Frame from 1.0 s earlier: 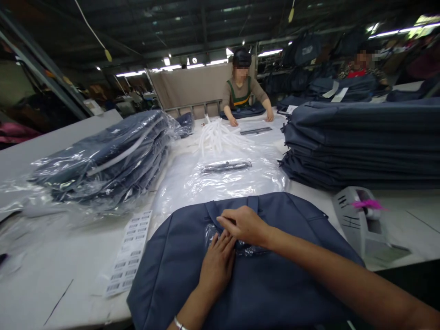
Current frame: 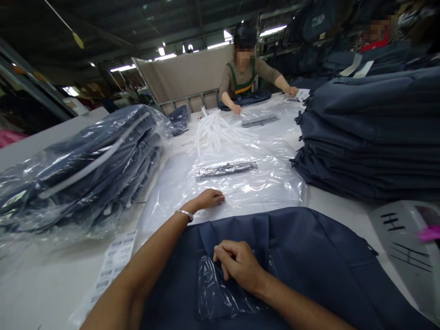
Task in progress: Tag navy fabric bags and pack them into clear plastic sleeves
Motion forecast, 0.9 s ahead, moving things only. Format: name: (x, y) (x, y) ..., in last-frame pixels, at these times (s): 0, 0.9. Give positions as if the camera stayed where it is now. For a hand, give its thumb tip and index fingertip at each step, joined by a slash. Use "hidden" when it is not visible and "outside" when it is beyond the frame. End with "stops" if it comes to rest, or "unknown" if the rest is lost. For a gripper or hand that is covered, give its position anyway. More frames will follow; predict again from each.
navy fabric bag: (258, 280) (244, 277)
left hand: (225, 198)/(223, 203) (182, 205)/(188, 202)
right hand: (214, 249)/(214, 266) (283, 181)/(279, 181)

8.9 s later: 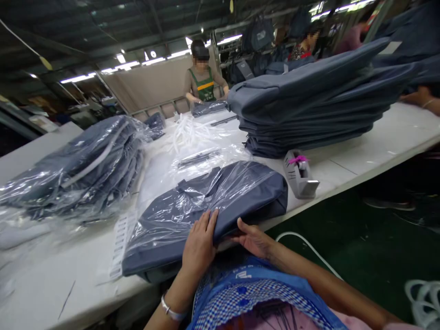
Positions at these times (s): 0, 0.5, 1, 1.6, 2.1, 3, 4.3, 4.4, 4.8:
navy fabric bag: (208, 215) (187, 184) (186, 180) (189, 197) (187, 198) (207, 190) (195, 189) (193, 191) (187, 193)
clear plastic sleeve: (205, 199) (170, 185) (171, 171) (183, 182) (181, 185) (207, 193) (188, 199) (188, 201) (187, 196)
left hand: (215, 239)/(216, 212) (182, 181)/(183, 170) (182, 177)/(183, 167) (192, 209)/(193, 191) (191, 211)/(192, 191) unknown
right hand: (237, 219)/(226, 222) (230, 188)/(231, 186) (227, 169)/(226, 171) (253, 190)/(256, 176) (254, 163)/(252, 167) (186, 223)/(185, 233) (197, 211)/(204, 214) (217, 202)/(223, 206) (246, 185)/(242, 185)

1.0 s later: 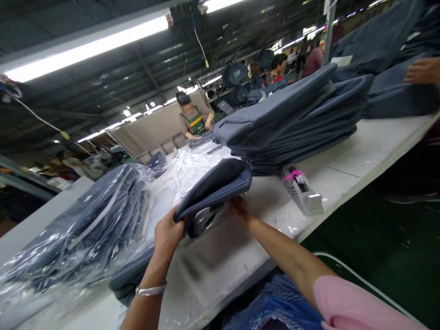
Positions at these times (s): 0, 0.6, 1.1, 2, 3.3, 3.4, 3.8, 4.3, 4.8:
navy fabric bag: (189, 215) (194, 235) (192, 237) (211, 224) (199, 225) (197, 227) (192, 230) (200, 223) (208, 216)
clear plastic sleeve: (172, 213) (185, 220) (183, 225) (214, 227) (196, 239) (193, 240) (191, 235) (199, 235) (218, 227)
left hand: (183, 216)/(183, 206) (198, 249)/(197, 228) (198, 251)/(196, 228) unknown
right hand: (229, 196)/(228, 197) (258, 215)/(258, 198) (252, 188)/(251, 191) (193, 268)/(194, 281) (203, 251)/(211, 252) (222, 237)/(230, 239) (249, 212)/(246, 212) unknown

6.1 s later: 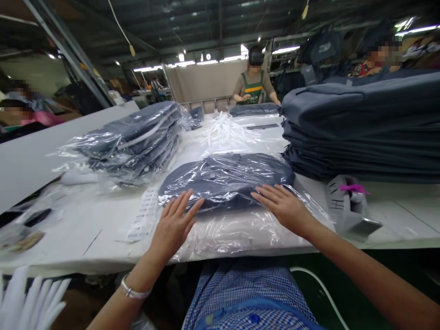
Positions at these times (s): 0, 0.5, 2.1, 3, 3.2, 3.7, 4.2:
clear plastic sleeve: (230, 202) (229, 200) (196, 216) stops
white foam strip: hidden hidden outside outside outside outside (174, 231)
left hand: (191, 222)/(201, 206) (191, 204)/(197, 193) outside outside outside outside outside/(32, 329)
right hand: (274, 210)/(256, 201) (259, 187)/(253, 181) (188, 269)/(176, 270) outside (69, 299)/(74, 295) (144, 245)/(137, 239) (200, 230)/(190, 219)

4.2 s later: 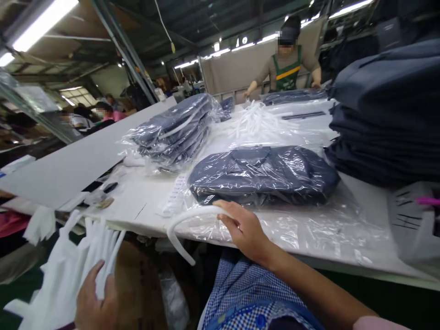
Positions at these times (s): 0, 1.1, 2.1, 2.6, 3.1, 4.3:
navy fabric bag: (263, 177) (263, 177) (263, 177) (263, 177) (252, 173) (262, 174)
clear plastic sleeve: (265, 197) (255, 194) (261, 193) (257, 195) (251, 193) (262, 194)
white foam strip: (196, 213) (327, 264) (248, 214) (262, 198) (257, 202) hidden
left hand: (117, 272)/(106, 258) (240, 213)/(242, 214) (247, 167)/(243, 169) (249, 205)/(251, 206) (249, 218)/(253, 219) (176, 211)/(183, 198)
right hand: (219, 217)/(211, 205) (370, 290)/(342, 269) (251, 218)/(244, 211) (262, 202)/(256, 197) (265, 211)/(255, 201) (276, 189)/(275, 174)

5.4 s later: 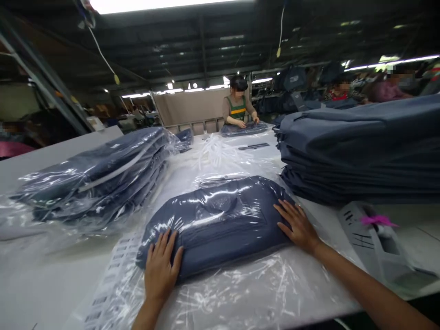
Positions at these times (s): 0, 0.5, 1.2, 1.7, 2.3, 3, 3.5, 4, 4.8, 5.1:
navy fabric bag: (219, 225) (230, 234) (227, 240) (222, 240) (223, 240) (227, 238) (225, 244) (234, 237) (237, 247) (236, 243)
clear plastic sleeve: (221, 249) (219, 248) (218, 255) (215, 256) (216, 258) (219, 254) (218, 260) (231, 257) (233, 250) (233, 248)
left hand: (180, 248)/(177, 230) (189, 265)/(193, 244) (198, 280)/(192, 248) (196, 276)/(193, 247) (195, 274)/(192, 246) (196, 269)/(192, 243) (197, 271)/(194, 243) (199, 271)/(193, 244) (193, 290)/(211, 274) (191, 292)/(205, 272)
right hand: (278, 220)/(274, 204) (286, 237)/(280, 219) (332, 276)/(326, 251) (351, 258)/(353, 259) (369, 282)/(366, 265) (377, 282)/(380, 271) (395, 316)/(395, 283) outside/(379, 300) (293, 252)/(274, 248) (295, 261)/(280, 259)

